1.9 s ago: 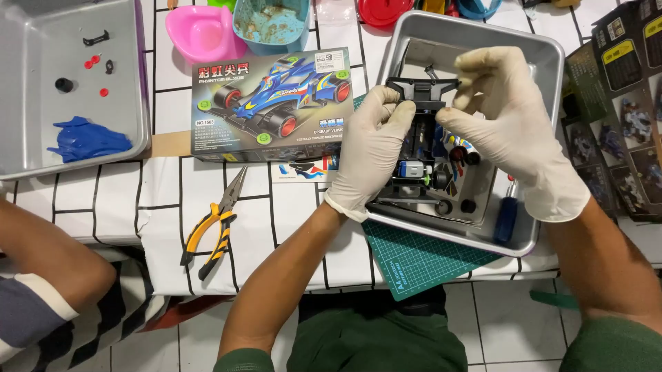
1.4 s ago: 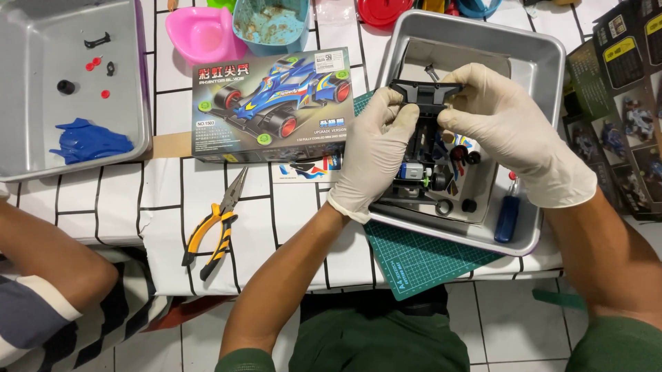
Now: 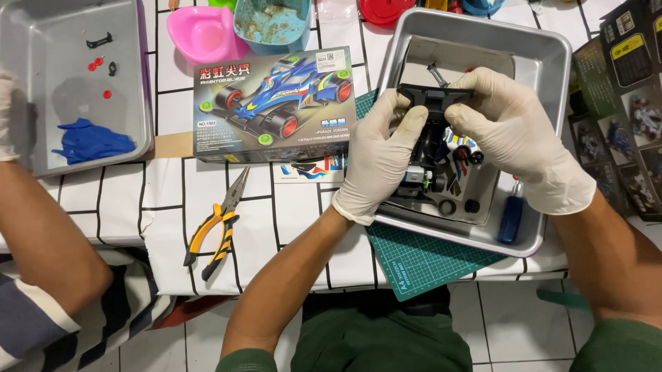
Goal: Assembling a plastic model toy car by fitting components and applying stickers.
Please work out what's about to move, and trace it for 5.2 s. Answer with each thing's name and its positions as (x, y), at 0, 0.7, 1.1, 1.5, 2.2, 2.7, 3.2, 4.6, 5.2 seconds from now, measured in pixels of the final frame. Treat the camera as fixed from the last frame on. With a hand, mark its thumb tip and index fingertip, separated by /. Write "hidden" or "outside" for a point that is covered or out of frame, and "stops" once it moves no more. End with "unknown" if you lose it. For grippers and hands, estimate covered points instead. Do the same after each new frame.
black toy car chassis: (426, 145) (425, 133) (428, 138) (433, 128) (392, 98) (403, 103) (407, 107) (417, 123) (417, 122)
left hand: (422, 109)/(414, 118) (414, 100)/(408, 111) (430, 108)/(425, 102) (439, 125)/(442, 96) (380, 94)/(357, 68) (392, 98)/(378, 71) (392, 102)/(382, 73) (403, 102)/(396, 78) (403, 102)/(402, 87)
right hand: (445, 109)/(449, 102) (442, 100)/(468, 42) (438, 106)/(442, 87) (448, 96)/(457, 80) (480, 106)/(471, 120) (507, 95)/(488, 88) (509, 79)/(495, 91) (456, 85)/(461, 77) (451, 90)/(452, 76)

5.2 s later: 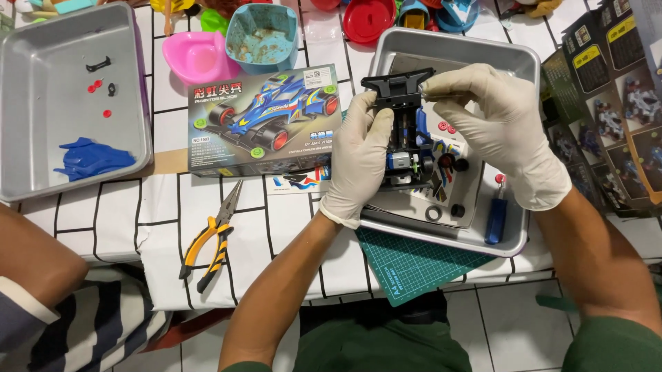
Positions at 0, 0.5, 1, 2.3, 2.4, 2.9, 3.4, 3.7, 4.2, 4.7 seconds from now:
black toy car chassis: (401, 130) (402, 128) (408, 131) (405, 133) (402, 130) (395, 125) (378, 114) (378, 115) (376, 112) (381, 115)
blue car body shell: (421, 128) (421, 128) (421, 128) (421, 128) (421, 128) (421, 128) (417, 140) (416, 139) (443, 103) (415, 173)
left hand: (386, 112)/(386, 98) (388, 113)/(386, 98) (393, 116)/(390, 94) (391, 115)/(380, 101) (387, 113)/(377, 102) (381, 109)/(368, 101) (356, 99)/(343, 89) (357, 98)/(343, 89) (355, 97)/(340, 86) (362, 99)/(349, 89)
right hand: (430, 99)/(429, 86) (433, 100)/(441, 71) (432, 103)/(435, 96) (427, 101)/(431, 99) (430, 95)/(432, 93) (457, 102)/(452, 96) (417, 159)/(412, 111) (427, 142)/(409, 112) (472, 85)/(455, 60) (419, 131)/(414, 124)

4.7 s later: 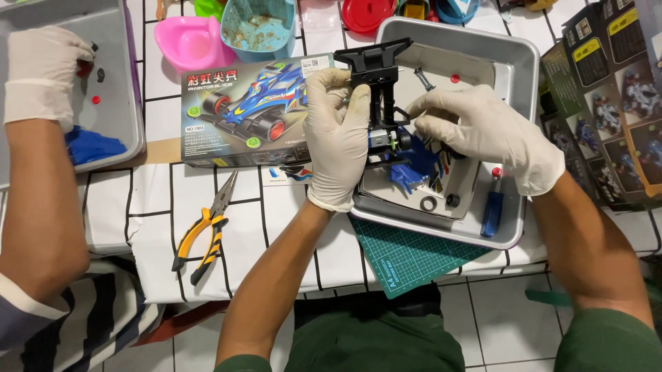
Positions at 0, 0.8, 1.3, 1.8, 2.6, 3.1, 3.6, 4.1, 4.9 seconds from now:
black toy car chassis: (381, 105) (381, 107) (384, 109) (403, 120) (406, 123) (408, 123) (408, 124) (410, 125) (390, 106)
small black wheel with red hub: hidden hidden hidden (440, 90) (437, 92) (437, 92) (437, 91) (438, 93) (401, 71)
left hand: (362, 89)/(349, 78) (359, 87)/(345, 77) (366, 91)/(354, 80) (387, 101)/(375, 92) (392, 104)/(379, 93) (392, 104)/(380, 94) (394, 107)/(382, 93) (394, 106)/(383, 94) (371, 96)/(347, 72)
right hand: (419, 123)/(413, 116) (455, 159)/(440, 129) (460, 146)/(455, 113) (447, 88)/(448, 72) (443, 96)/(449, 66) (445, 96)/(451, 64) (444, 101)/(452, 64) (443, 102)/(450, 60) (455, 108)/(447, 90)

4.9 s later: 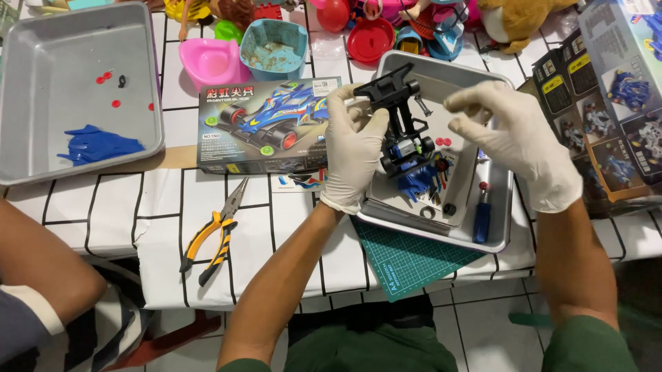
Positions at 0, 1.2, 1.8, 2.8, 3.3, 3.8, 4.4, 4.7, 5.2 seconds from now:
black toy car chassis: (399, 120) (385, 96) (411, 94) (411, 86) stops
small black wheel with red hub: (414, 88) (372, 59) (376, 79) (379, 121) (381, 126) stops
small black wheel with red hub: (441, 164) (473, 123) hidden (500, 86) (429, 127) stops
left hand: (383, 110)/(362, 89) (355, 92)/(341, 74) (383, 111)/(357, 50) (408, 124)/(400, 108) stops
right hand: (453, 124)/(446, 109) (470, 133)/(471, 121) (477, 95)/(464, 81) (497, 81)/(503, 70) (434, 134)/(435, 118) stops

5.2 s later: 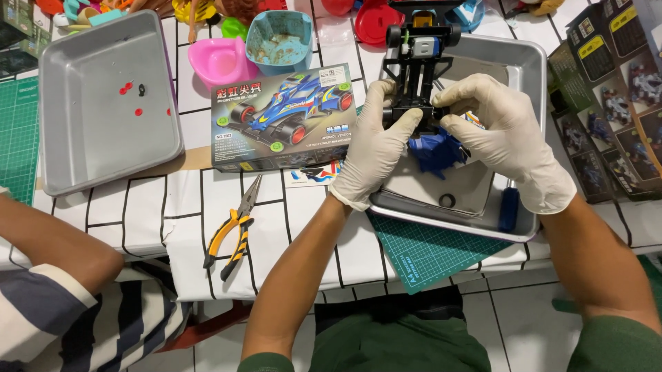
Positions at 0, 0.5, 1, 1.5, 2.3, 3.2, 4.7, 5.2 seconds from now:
black toy car chassis: (417, 70) (418, 74) (419, 76) (419, 73) (420, 73) (397, 62) (422, 75) (425, 77)
small black wheel with red hub: (388, 115) (390, 115) (392, 115) (391, 115) hidden (376, 107) hidden hidden
small black wheel with red hub: (440, 112) (439, 114) (440, 113) (440, 112) (440, 113) (426, 97) (446, 116) (442, 117)
black rubber tire: (447, 200) (447, 200) (447, 200) (447, 200) (447, 200) (467, 132) (450, 116) (444, 117)
left hand: (417, 108)/(406, 91) (418, 110)/(408, 91) (418, 111)/(408, 92) (419, 110)/(408, 90) (426, 120)/(407, 94) (411, 103)/(394, 82) (428, 121)/(414, 95) (427, 120)/(417, 91)
right hand: (442, 119)/(443, 101) (444, 118)/(443, 102) (443, 117)/(442, 100) (441, 123)/(444, 97) (439, 118)/(435, 99) (472, 141)/(460, 125) (449, 123)/(454, 100) (443, 118)/(446, 100)

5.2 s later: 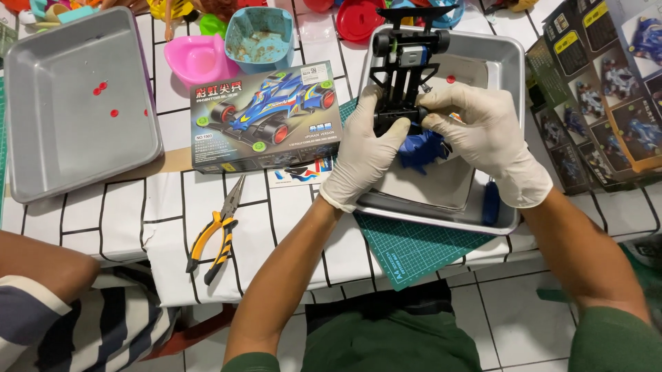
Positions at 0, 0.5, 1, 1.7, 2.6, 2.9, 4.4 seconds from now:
black toy car chassis: (403, 74) (380, 66) (367, 71) (431, 84) (418, 136) (414, 126) (409, 136)
small black wheel with red hub: (422, 114) (413, 98) (401, 102) (476, 67) hidden hidden hidden
black rubber tire: (423, 114) (414, 99) (403, 102) (477, 66) hidden hidden hidden
black rubber tire: hidden hidden (444, 85) hidden (474, 76) (451, 86) (437, 106)
left hand: (407, 118)/(397, 89) (404, 107)/(380, 66) (387, 94)/(381, 64) (404, 125)/(420, 102) (409, 116)/(403, 103) (400, 106)/(393, 91) (411, 109)/(396, 98)
right hand: (422, 115)/(425, 97) (428, 134)/(423, 110) (443, 102)/(440, 76) (490, 62)/(476, 68) (475, 73)/(483, 62) (452, 95)/(462, 85) (432, 111)/(440, 86)

